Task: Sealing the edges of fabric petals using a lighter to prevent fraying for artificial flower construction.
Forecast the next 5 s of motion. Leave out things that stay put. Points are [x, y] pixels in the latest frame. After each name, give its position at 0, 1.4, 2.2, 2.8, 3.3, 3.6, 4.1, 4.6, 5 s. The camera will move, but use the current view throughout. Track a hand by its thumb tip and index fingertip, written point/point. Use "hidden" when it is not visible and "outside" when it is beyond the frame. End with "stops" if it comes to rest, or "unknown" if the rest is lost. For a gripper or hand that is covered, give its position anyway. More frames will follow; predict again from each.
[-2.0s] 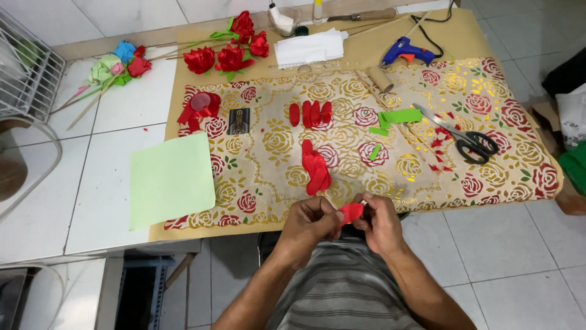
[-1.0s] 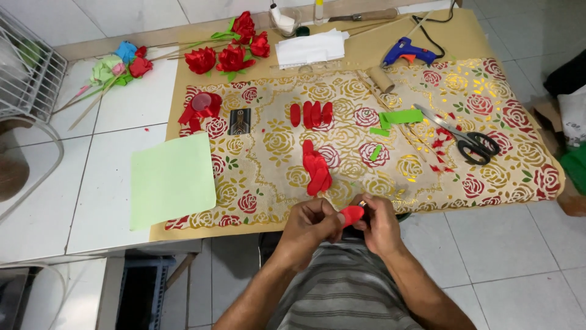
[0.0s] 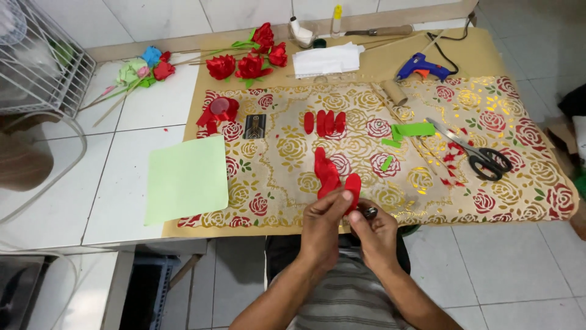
disposable lighter: [369, 214] [360, 200] [370, 205] [368, 206] [364, 201] [368, 205] [366, 211] [368, 206] [384, 187]
red fabric petal: [352, 192] [361, 219] [350, 211] [351, 211] [358, 216] [351, 211] [348, 210] [352, 212] [342, 196]
left hand: [349, 194]/[351, 193] [361, 214]/[355, 230] [352, 206]/[351, 218] [350, 208]/[345, 221] [357, 214]/[354, 226] [349, 209]/[344, 224] [348, 206]/[346, 220] [351, 209]/[348, 222] [346, 194]/[346, 205]
right hand: [350, 212]/[347, 205] [364, 188]/[353, 204] [371, 188]/[358, 203] [370, 192]/[364, 209] [367, 190]/[355, 208] [370, 192]/[364, 210] [366, 196]/[364, 211] [369, 193]/[361, 208] [399, 161]/[407, 163]

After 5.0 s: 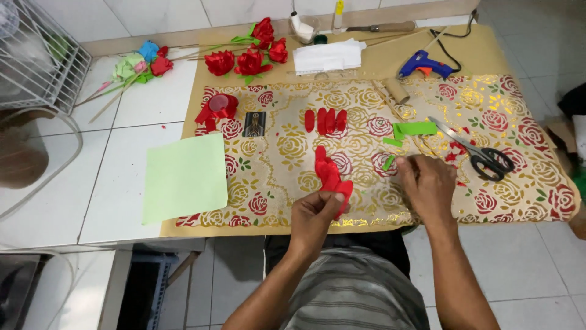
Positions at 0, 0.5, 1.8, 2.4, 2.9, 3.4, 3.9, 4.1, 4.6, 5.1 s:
disposable lighter: [384, 186] [403, 163] stops
red fabric petal: [342, 196] [349, 196] [357, 197] [359, 193] [353, 189] [348, 135] [353, 124] stops
red fabric petal: hidden hidden hidden hidden hidden hidden hidden hidden [331, 180] [352, 175]
left hand: [346, 194]/[346, 205] [339, 192]/[344, 201] [358, 211]/[355, 201] [352, 205]/[353, 207] [345, 204]/[348, 203] [315, 172]/[286, 150] [291, 172]/[269, 155] [288, 170]/[274, 155] [301, 173]/[303, 167] [345, 181]/[344, 174]
right hand: [400, 160]/[408, 162] [355, 184]/[357, 195] [358, 201]/[358, 200] [353, 193]/[356, 201] [349, 190]/[351, 200] [345, 135]/[350, 147] [351, 112]/[364, 115] [345, 133]/[348, 134] [330, 189]/[335, 178] [348, 175]/[346, 180]

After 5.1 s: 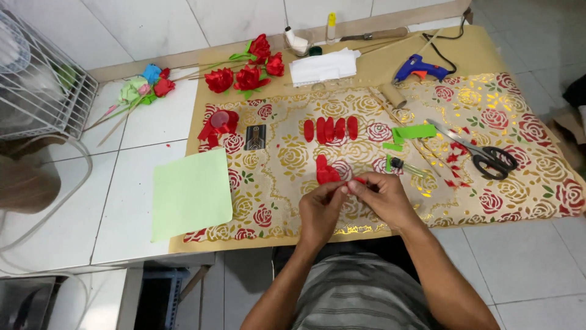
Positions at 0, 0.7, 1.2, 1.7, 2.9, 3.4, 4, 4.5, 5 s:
disposable lighter: [407, 167] [414, 172] [387, 195] [382, 205] [385, 213] [377, 220] [391, 199] [378, 209] [382, 211]
red fabric petal: [353, 182] [367, 195] [367, 208] [371, 218] [366, 216] [359, 209] [364, 218] [351, 216] [356, 202]
left hand: [346, 189]/[345, 182] [364, 198]/[361, 202] [359, 206]/[358, 213] [365, 215]/[362, 227] [362, 212]/[359, 218] [354, 207]/[353, 214] [361, 216]/[357, 220] [359, 216]/[355, 214] [360, 198]/[361, 197]
right hand: [350, 183]/[349, 188] [407, 180]/[411, 166] [397, 193]/[380, 190] [382, 194]/[376, 213] [388, 198]/[373, 212] [382, 202]/[366, 222] [398, 190]/[374, 198] [364, 216]/[361, 212] [363, 208]/[364, 211]

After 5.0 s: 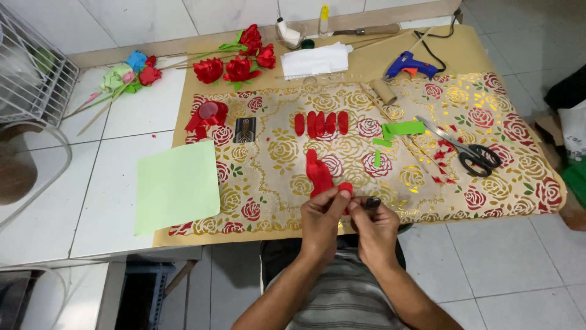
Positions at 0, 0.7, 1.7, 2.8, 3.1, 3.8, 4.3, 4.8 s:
disposable lighter: [371, 204] [377, 204] [369, 208] [368, 210] [365, 214] [366, 208] [371, 199] [399, 166]
red fabric petal: [345, 194] [355, 216] [354, 218] [350, 218] [346, 215] [351, 218] [341, 203] [340, 186]
left hand: [350, 191]/[350, 189] [359, 218]/[339, 183] [359, 219]/[340, 181] [355, 218]/[336, 182] [351, 214]/[332, 179] [357, 219]/[337, 181] [346, 202]/[328, 176] [340, 188]/[331, 176]
right hand: [352, 200]/[353, 203] [381, 186]/[364, 206] [371, 195]/[356, 212] [371, 196]/[355, 211] [368, 200]/[353, 214] [368, 196]/[354, 210] [380, 189]/[364, 203] [365, 179]/[361, 180]

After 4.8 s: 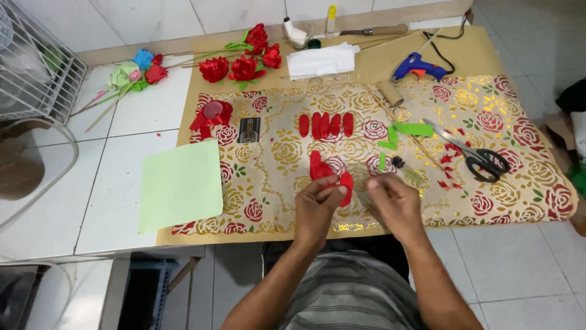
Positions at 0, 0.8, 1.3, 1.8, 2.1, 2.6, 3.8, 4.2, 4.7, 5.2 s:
red fabric petal: [345, 188] [356, 222] [349, 209] [353, 199] [357, 195] [359, 191] [357, 126] stops
left hand: [345, 189]/[337, 177] [355, 218]/[343, 188] [351, 217]/[326, 172] [355, 215]/[329, 172] [349, 209]/[333, 175] [354, 203]/[363, 196] [292, 173]/[279, 157] [312, 179]/[313, 157] [312, 177]/[314, 157] [315, 178]/[317, 163]
right hand: [371, 182]/[367, 182] [358, 218]/[358, 224] [351, 211]/[362, 180] [352, 202]/[351, 203] [354, 195]/[356, 200] [359, 192]/[359, 201] [328, 170]/[331, 161] [340, 172]/[340, 170] [340, 176]/[342, 171] [351, 166]/[348, 157]

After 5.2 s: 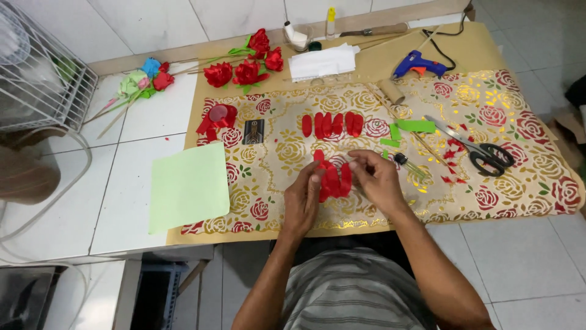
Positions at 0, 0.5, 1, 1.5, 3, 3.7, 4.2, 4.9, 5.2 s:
disposable lighter: [409, 165] [409, 165] [409, 165] [418, 159] [382, 214] [378, 215] [374, 224] [380, 215] [381, 212]
red fabric petal: [345, 179] [356, 186] [361, 191] [365, 196] [364, 224] [367, 230] [355, 220] [368, 231] [362, 228]
left hand: [316, 177]/[319, 163] [364, 193]/[358, 180] [360, 192]/[362, 193] [364, 197]/[360, 206] [361, 224]/[344, 235] [365, 228]/[352, 241] [353, 220]/[338, 233] [367, 230]/[353, 243] [361, 226]/[345, 239]
right hand: [353, 165]/[349, 156] [386, 168]/[376, 161] [382, 181]/[378, 182] [419, 165]/[425, 157] [385, 204]/[383, 221] [382, 206]/[369, 226] [378, 210]/[377, 228] [383, 206]/[367, 222] [388, 198]/[377, 223]

